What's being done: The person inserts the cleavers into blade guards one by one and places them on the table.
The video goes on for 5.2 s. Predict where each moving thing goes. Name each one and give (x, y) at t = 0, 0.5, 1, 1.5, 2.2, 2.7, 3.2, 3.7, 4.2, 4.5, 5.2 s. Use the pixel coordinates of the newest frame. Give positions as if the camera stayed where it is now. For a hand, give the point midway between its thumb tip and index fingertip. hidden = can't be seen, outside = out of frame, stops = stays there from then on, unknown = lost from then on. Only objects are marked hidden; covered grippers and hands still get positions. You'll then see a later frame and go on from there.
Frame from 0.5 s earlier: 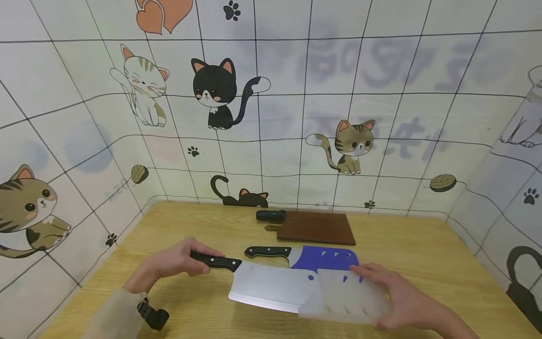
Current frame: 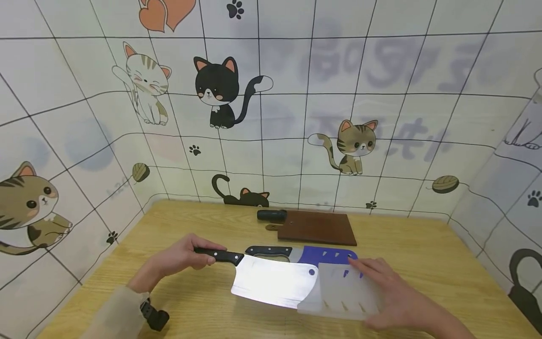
steel cleaver with black riveted handle: (258, 276) (268, 277) (271, 285) (277, 277) (285, 279) (287, 287) (296, 287) (299, 291) (306, 291) (303, 298) (305, 306)
translucent white blade guard: (344, 291) (340, 291) (336, 302) (332, 287) (330, 288) (330, 298) (331, 295) (333, 298) (328, 298) (324, 304) (323, 313)
left hand: (223, 258) (232, 260) (234, 266) (241, 262) (249, 266) (251, 273) (259, 275) (261, 278) (272, 280) (269, 288) (269, 295)
right hand: (354, 293) (353, 293) (351, 299) (347, 289) (347, 289) (346, 300) (346, 298) (345, 301) (342, 299) (335, 306) (334, 313)

